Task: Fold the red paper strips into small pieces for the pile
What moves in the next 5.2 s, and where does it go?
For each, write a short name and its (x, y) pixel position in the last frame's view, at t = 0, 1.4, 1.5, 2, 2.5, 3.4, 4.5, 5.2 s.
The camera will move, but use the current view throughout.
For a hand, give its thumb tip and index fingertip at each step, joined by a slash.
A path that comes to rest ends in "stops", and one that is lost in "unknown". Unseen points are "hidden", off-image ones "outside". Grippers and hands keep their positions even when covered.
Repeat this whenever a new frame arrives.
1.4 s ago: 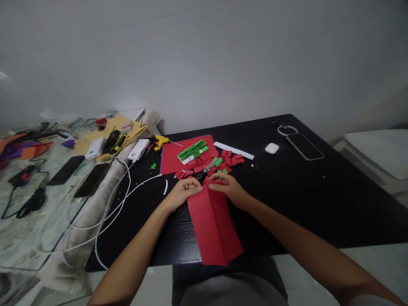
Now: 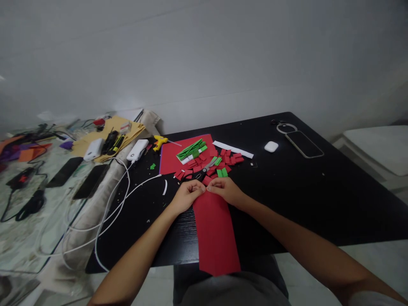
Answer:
red paper sheet: (212, 229) (208, 219) (207, 218) (206, 219) (206, 218) (203, 216) (204, 208) (201, 205)
left hand: (208, 189)/(205, 192) (201, 181)/(194, 189) (201, 180)/(196, 188) (199, 179)/(197, 184) (199, 179)/(197, 185) (195, 177)/(197, 185) (196, 174)/(198, 180) (192, 174)/(193, 179)
right hand: (205, 189)/(208, 191) (210, 182)/(211, 183) (211, 182)/(211, 183) (212, 179)/(212, 181) (211, 179)/(212, 180) (211, 177)/(212, 182) (213, 173)/(216, 179) (217, 171)/(221, 176)

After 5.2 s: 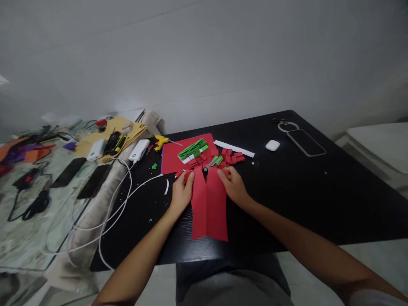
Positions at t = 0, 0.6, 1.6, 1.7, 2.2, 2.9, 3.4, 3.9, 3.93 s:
red paper sheet: (203, 204) (204, 196) (198, 192) (197, 192) (197, 186) (194, 182) (196, 179) stops
right hand: (218, 170)/(222, 176) (216, 173)/(217, 175) (212, 176)/(210, 177) (213, 175)/(211, 174) (215, 174)/(213, 173) (210, 179)/(209, 181) stops

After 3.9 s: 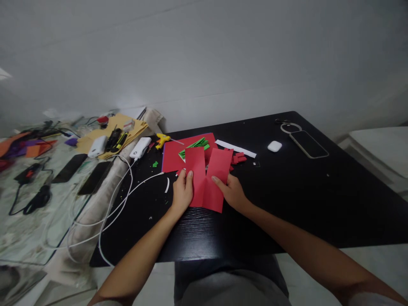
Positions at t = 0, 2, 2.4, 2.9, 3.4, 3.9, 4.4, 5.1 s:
red paper sheet: (196, 176) (191, 169) (190, 167) (188, 166) (187, 165) (185, 165) (189, 167) (191, 168)
left hand: (191, 172)/(189, 182) (189, 171)/(190, 175) (187, 170)/(189, 173) (184, 169)/(185, 176) (184, 168)/(184, 175) (182, 168)/(182, 174) (186, 169)/(182, 179) (188, 170)/(182, 180)
right hand: (213, 177)/(211, 178) (212, 179)/(212, 179) (207, 186)/(210, 182) (208, 187)/(211, 179) (208, 188)/(211, 185) (209, 187)/(210, 183) (214, 182)/(215, 176) (222, 175)/(226, 165)

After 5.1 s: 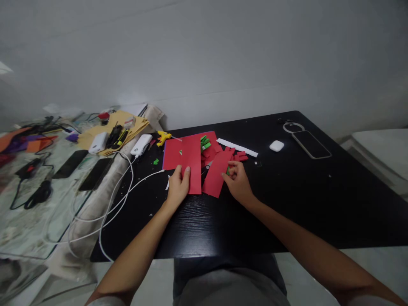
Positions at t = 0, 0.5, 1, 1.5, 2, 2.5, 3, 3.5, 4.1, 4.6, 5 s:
red paper sheet: (192, 166) (202, 171) (208, 181) (206, 187) (211, 188) (209, 188) (206, 189) (203, 191) (203, 191) (198, 213) (195, 215)
left hand: (189, 168)/(183, 178) (194, 171)/(192, 181) (200, 173)/(202, 186) (201, 173)/(208, 178) (204, 177)/(212, 186) (207, 179)/(215, 189) (211, 184)/(214, 189) (213, 185)/(211, 191) (214, 186)/(209, 191) (211, 183)/(208, 188) (211, 183)/(206, 190)
right hand: (223, 173)/(227, 164) (214, 176)/(215, 178) (213, 176)/(218, 185) (210, 180)/(216, 188) (210, 181)/(214, 184) (211, 180)/(212, 184) (210, 183)/(211, 183) (213, 180)/(215, 175) (221, 167)/(220, 174) (209, 182)/(212, 186) (210, 183)/(212, 177)

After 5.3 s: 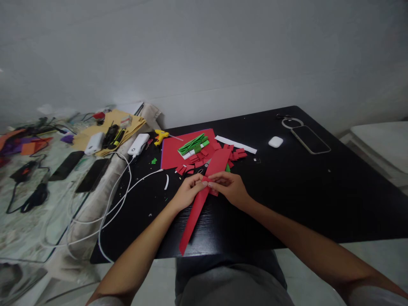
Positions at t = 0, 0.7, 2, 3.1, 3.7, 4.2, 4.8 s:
red paper sheet: (194, 215) (190, 213) (189, 212) (189, 215) (191, 213) (193, 214) (195, 200)
right hand: (208, 185)/(208, 180) (207, 188)/(207, 181) (208, 189)/(209, 184) (207, 184)/(211, 187) (208, 184)/(212, 187) (207, 185)/(211, 187) (212, 175)/(215, 177)

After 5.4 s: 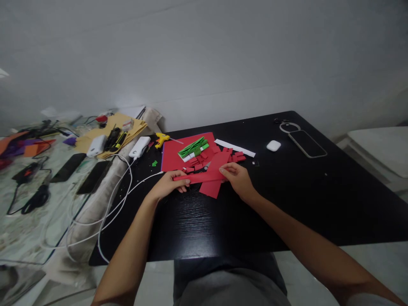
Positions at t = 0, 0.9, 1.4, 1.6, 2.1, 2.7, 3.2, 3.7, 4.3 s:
red paper sheet: (200, 178) (213, 196) (213, 197) (215, 202) (223, 216) (223, 217) (227, 218) stops
left hand: (192, 181)/(188, 182) (205, 179)/(201, 181) (203, 177)/(199, 182) (205, 179)/(200, 184) (215, 188)/(211, 193) (215, 190)/(210, 194) (208, 188)/(209, 182) stops
right hand: (218, 169)/(221, 169) (206, 182)/(203, 187) (205, 183)/(204, 188) (205, 183)/(207, 187) (208, 184)/(209, 179) (209, 183)/(210, 180) (208, 185)/(209, 180) stops

